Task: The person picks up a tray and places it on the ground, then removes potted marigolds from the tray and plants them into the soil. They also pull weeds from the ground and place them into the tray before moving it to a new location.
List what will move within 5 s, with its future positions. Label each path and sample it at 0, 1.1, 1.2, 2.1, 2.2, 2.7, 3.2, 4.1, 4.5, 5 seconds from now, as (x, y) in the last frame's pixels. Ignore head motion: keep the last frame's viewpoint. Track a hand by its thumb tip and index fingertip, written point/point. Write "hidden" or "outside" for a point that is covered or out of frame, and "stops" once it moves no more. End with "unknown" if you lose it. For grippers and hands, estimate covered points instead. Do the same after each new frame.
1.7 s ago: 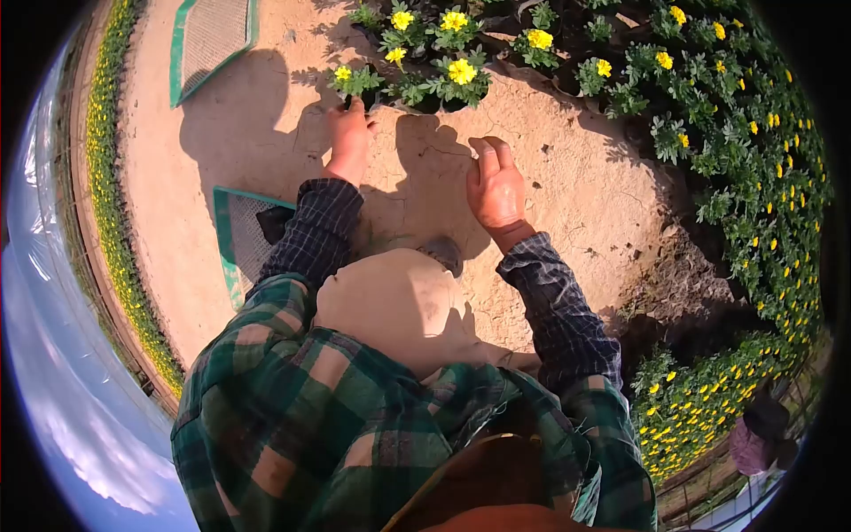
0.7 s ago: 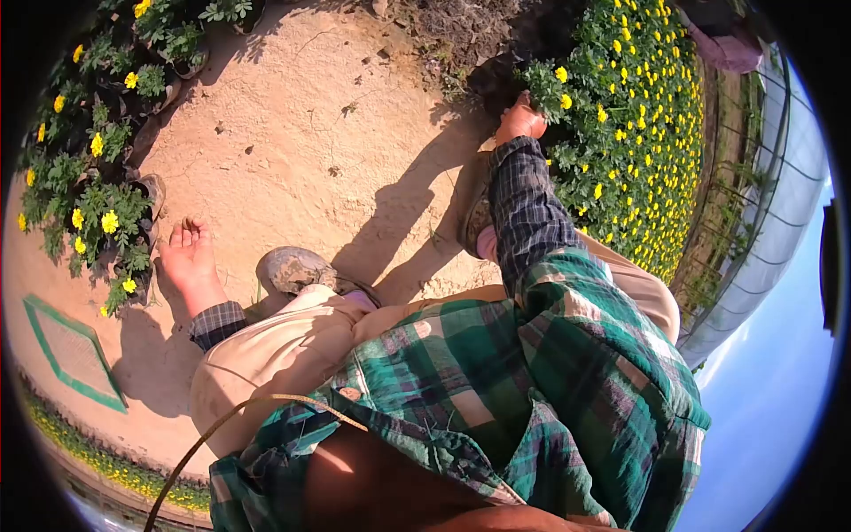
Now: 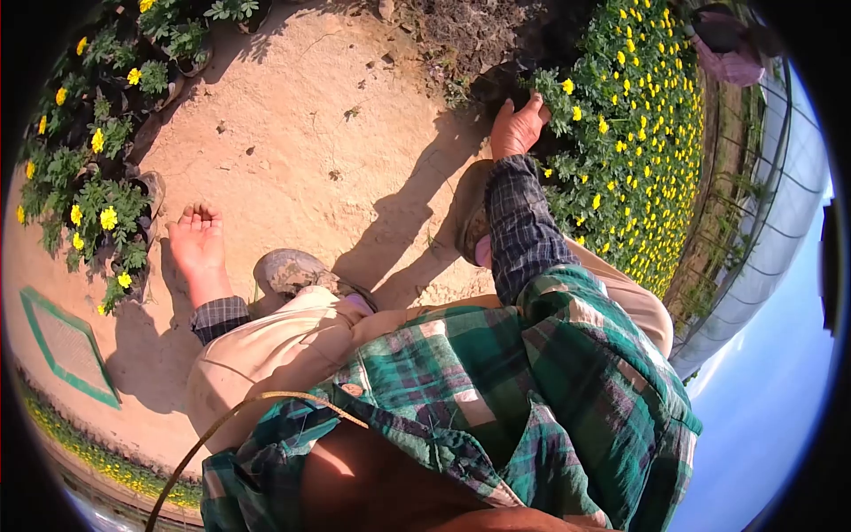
bunch of yellow marigolds in black pots: (548, 98) (160, 127) (155, 140) (155, 140) (155, 140) (155, 140) (155, 140) (155, 140) (155, 140) hidden
small leafy marigold in black pot: hidden hidden hidden (384, 20) (296, 36) (284, 41) (284, 41) hidden hidden hidden
budding marigold in black pot: hidden hidden hidden hidden hidden hidden hidden (615, 51) (594, 38) outside
left hand: (168, 221)/(190, 208) (216, 191)/(231, 186) (202, 184)/(218, 177) (193, 162)/(211, 150) (179, 159)/(201, 143) (207, 178)/(223, 172) (116, 265)/(128, 246) (422, 127)/(388, 84) (419, 113)/(403, 73) (392, 87)/(371, 63)
right hand: (507, 100)/(528, 92) (237, 130)/(223, 118) (326, 83)/(322, 68) (389, 48)/(398, 43) (316, 55)/(318, 46) (511, 106)/(504, 100) (546, 86)/(554, 84) (542, 38)/(557, 30) (552, 43)/(558, 42) (507, 9)/outside

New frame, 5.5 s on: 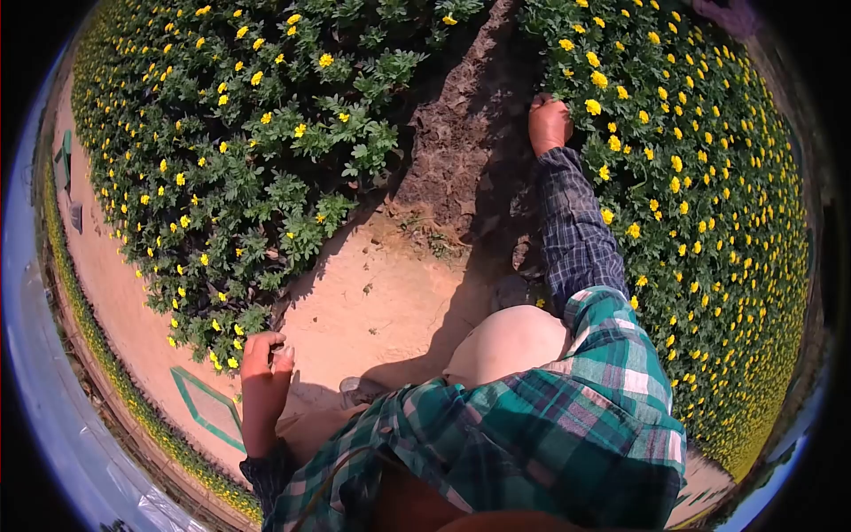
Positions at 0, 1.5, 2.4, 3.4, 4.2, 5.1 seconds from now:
pair of yellow marigolds in black pots: (564, 80) (436, 79) (441, 86) stops
yellow marigold in black pot: hidden hidden (541, 20) (542, 21) (498, 31) (498, 31)
left hand: (288, 351)/(281, 341) (298, 375)/(288, 361) (328, 411)/(322, 404) (332, 412)/(323, 402) (333, 392)/(324, 384) (338, 402)/(332, 397)
right hand: (537, 96)/(538, 96) (486, 94)/(482, 88) (532, 48)/(536, 51) (533, 52)/(538, 48) (543, 37)/(546, 27) (539, 22)/(545, 22)

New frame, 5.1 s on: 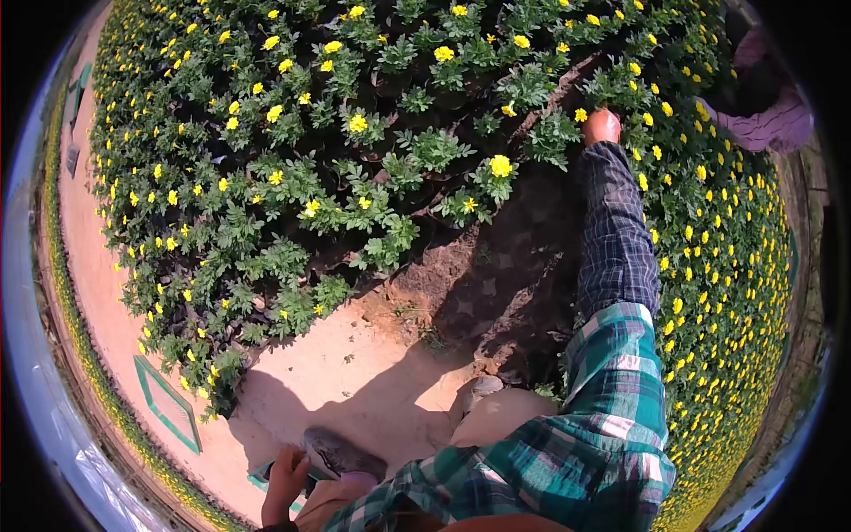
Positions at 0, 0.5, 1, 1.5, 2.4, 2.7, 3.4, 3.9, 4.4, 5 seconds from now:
bunch of yellow marigolds in black pots: (614, 88) (614, 102) (335, 293) (239, 417) (239, 421) (239, 414) (239, 414) (239, 414) (239, 414) (243, 408)
bunch of yellow marigolds in black pots: hidden hidden hidden hidden hidden hidden (605, 165) (531, 250) (266, 384) (282, 387)
left hand: (307, 461)/(301, 454) (234, 458)/(233, 455) (267, 456)/(267, 452) (245, 456)/(246, 452) (244, 423)/(245, 416) (235, 445)/(237, 439) (302, 463)/(304, 459) (305, 452)/(310, 448) (294, 408)/(298, 404) (266, 399)/(259, 395)
right hand: (591, 117)/(596, 117) (597, 120)/(603, 112) (347, 298)/(321, 287) (250, 430)/(244, 425) (250, 420)/(248, 415) (308, 418)/(304, 413) (580, 188)/(587, 193) (517, 258)/(526, 249) (280, 386)/(287, 379) (294, 386)/(290, 380)

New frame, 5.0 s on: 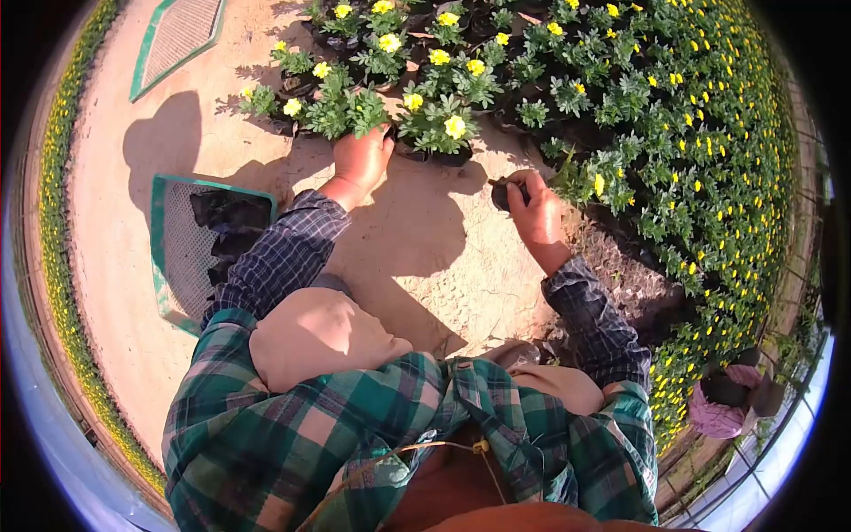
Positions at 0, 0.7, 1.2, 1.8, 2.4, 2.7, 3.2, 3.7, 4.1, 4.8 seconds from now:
bunch of yellow marigolds in black pots: (556, 186) (529, 178) (529, 178) (529, 178) (529, 178) (529, 178) (529, 178) (529, 178) hidden hidden
pair of small marigolds in black pots: hidden hidden (682, 331) (679, 309) (581, 192) (560, 199) (560, 199) (560, 199) (560, 199) hidden
yellow marigold in black pot: hidden hidden hidden hidden hidden hidden hidden (710, 307) (706, 300) (696, 282)
left hand: (389, 140)/(386, 128) (397, 191)/(389, 198) (535, 264)/(536, 254) (539, 287)/(536, 281) (489, 186)/(483, 183) (495, 201)/(488, 209) (520, 218)/(517, 232) (613, 276)/(611, 267) (606, 294)/(617, 262) (604, 294)/(615, 264)
right hand: (510, 186)/(513, 179) (567, 291)/(571, 279) (666, 326)/(666, 328) (664, 317)/(666, 323) (561, 207)/(559, 208) (572, 248)/(569, 248) (652, 282)/(652, 280) (688, 308)/(697, 305) (689, 293)/(690, 295) (697, 294)/(700, 298)

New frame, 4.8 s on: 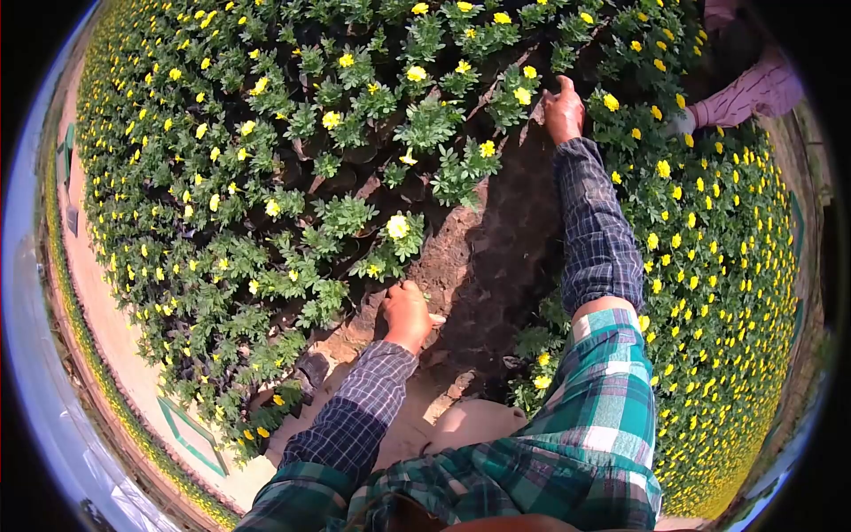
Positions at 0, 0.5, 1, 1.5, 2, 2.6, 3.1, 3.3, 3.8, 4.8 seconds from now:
yellow marigold in black pot: (606, 114) (606, 114) (606, 114) (606, 114) (606, 114) (603, 110) (575, 93) (559, 85) (590, 64) hidden
yellow marigold in black pot: hidden hidden hidden hidden hidden hidden hidden hidden (605, 120) (578, 120)
right hand: (545, 93)/(558, 81) (530, 99)/(541, 93) (574, 140)/(585, 150) (621, 157)/(619, 151) (580, 164)/(585, 162) (590, 136)/(591, 129) (570, 97)/(571, 96) (564, 102)/(569, 100) (601, 118)/(606, 117) (582, 164)/(588, 152)

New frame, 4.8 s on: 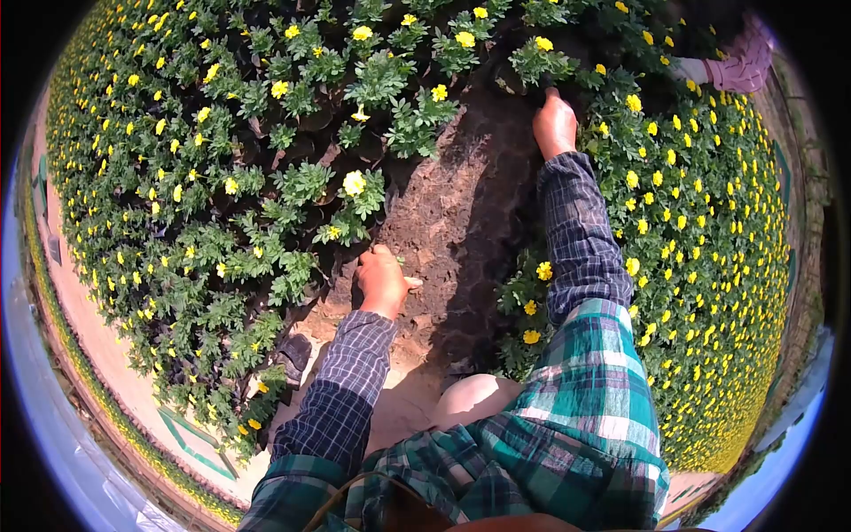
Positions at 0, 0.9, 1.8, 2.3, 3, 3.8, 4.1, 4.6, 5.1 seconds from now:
bunch of yellow marigolds in black pots: hidden hidden hidden (648, 17) (648, 17) (648, 17) (639, 68) (575, 131) (398, 323)
right hand: (548, 107)/(553, 95) (551, 96)/(556, 89) (579, 56)/(581, 52) (593, 63)/(597, 56) (625, 73)/(628, 68) (639, 62)/(632, 62) (578, 84)/(586, 89) (569, 103)/(574, 95) (450, 217)/(441, 211)

